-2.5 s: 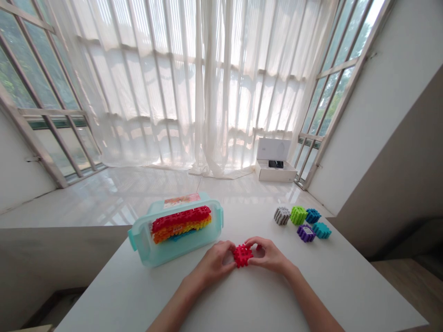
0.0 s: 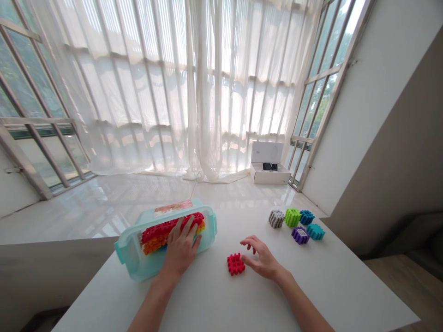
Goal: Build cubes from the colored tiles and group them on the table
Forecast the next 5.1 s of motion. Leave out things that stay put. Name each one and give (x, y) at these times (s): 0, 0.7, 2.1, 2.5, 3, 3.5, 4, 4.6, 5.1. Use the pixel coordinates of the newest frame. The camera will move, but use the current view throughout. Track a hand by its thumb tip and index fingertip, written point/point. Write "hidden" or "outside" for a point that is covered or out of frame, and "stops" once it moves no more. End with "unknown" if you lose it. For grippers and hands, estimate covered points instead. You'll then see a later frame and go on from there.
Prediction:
red lattice tile: hidden (210, 233) (236, 249) (235, 252) (235, 260) stops
left hand: (199, 235)/(200, 226) (203, 241)/(206, 238) (233, 257)/(229, 244) (232, 251)/(234, 243) (232, 266)/(234, 261) (233, 270)/(233, 268) (232, 271)/(232, 268) (229, 271)/(230, 269) (228, 271)/(230, 268)
right hand: (242, 258)/(240, 246) (244, 249)/(242, 247) (238, 261)/(243, 247) (241, 262)/(239, 246) (241, 271)/(237, 255) (241, 273)/(237, 258) stops

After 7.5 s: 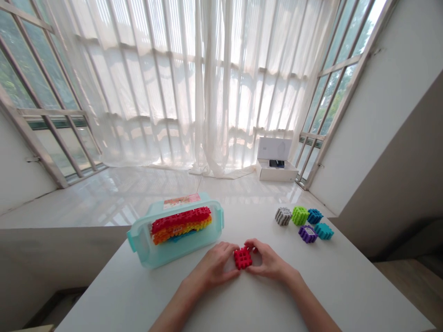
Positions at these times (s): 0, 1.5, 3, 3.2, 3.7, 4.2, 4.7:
left hand: (237, 272)/(240, 254) (239, 258)/(240, 261) (239, 264)/(238, 262) (237, 265)/(237, 263) (238, 266)/(237, 265) (234, 266)/(238, 262) (231, 257)/(233, 248)

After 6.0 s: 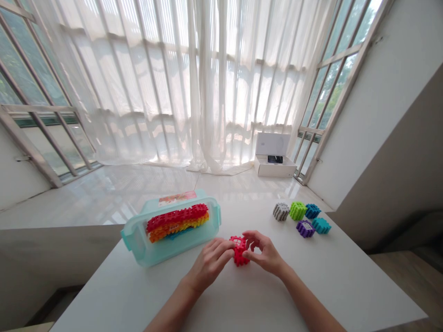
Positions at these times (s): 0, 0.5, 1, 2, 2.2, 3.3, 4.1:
red lattice tile: (237, 243) (242, 243) (242, 251) stops
left hand: (230, 255)/(235, 259) (235, 254)/(239, 245) (238, 258)/(240, 254) (233, 261)/(235, 258) (232, 261)/(235, 259) (233, 260)/(237, 256) (230, 253)/(233, 241)
right hand: (243, 254)/(242, 237) (249, 255)/(243, 236) (253, 256)/(247, 244) (250, 260)/(246, 251) (251, 260)/(246, 251) (252, 258)/(247, 249) (254, 239)/(251, 238)

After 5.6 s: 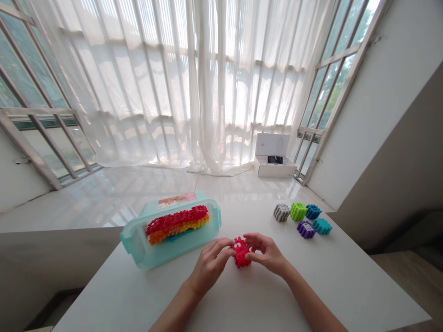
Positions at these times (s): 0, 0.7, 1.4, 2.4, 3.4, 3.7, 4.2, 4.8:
left hand: (230, 253)/(237, 256) (239, 259)/(243, 252) (236, 261)/(240, 257) (236, 261)/(241, 258) (233, 265)/(240, 251) (234, 264)/(240, 247) (204, 229)/(204, 228) (184, 229)/(180, 226)
right hand: (245, 258)/(243, 239) (251, 255)/(250, 246) (251, 259)/(248, 248) (252, 261)/(249, 249) (252, 262)/(248, 252) (252, 262)/(249, 252) (265, 230)/(258, 230) (261, 232)/(257, 235)

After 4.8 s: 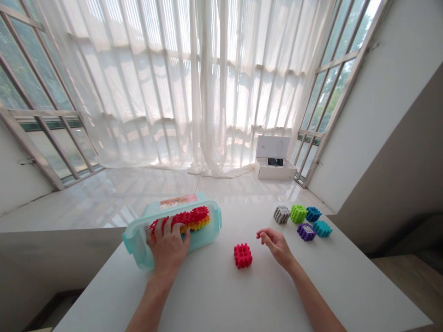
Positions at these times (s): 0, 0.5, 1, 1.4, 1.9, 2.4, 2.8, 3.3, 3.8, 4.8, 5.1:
red lattice tile: hidden (181, 219) (232, 242) (240, 247) (243, 244) (243, 246) (243, 247) (243, 251) stops
left hand: (185, 230)/(181, 226) (187, 227)/(191, 219) (227, 252)/(231, 253) (236, 257)/(241, 257) (235, 251)/(237, 247) (236, 253)/(239, 248) (236, 253)/(239, 247) (236, 256)/(240, 252) (236, 259)/(240, 255) (235, 260)/(240, 258) (235, 260)/(240, 259)
right hand: (261, 234)/(257, 237) (260, 234)/(257, 238) (246, 254)/(245, 244) (245, 256)/(243, 243) (249, 253)/(248, 241) (250, 253)/(249, 242) (252, 253)/(249, 244) (253, 256)/(249, 248) (253, 258)/(248, 250) stops

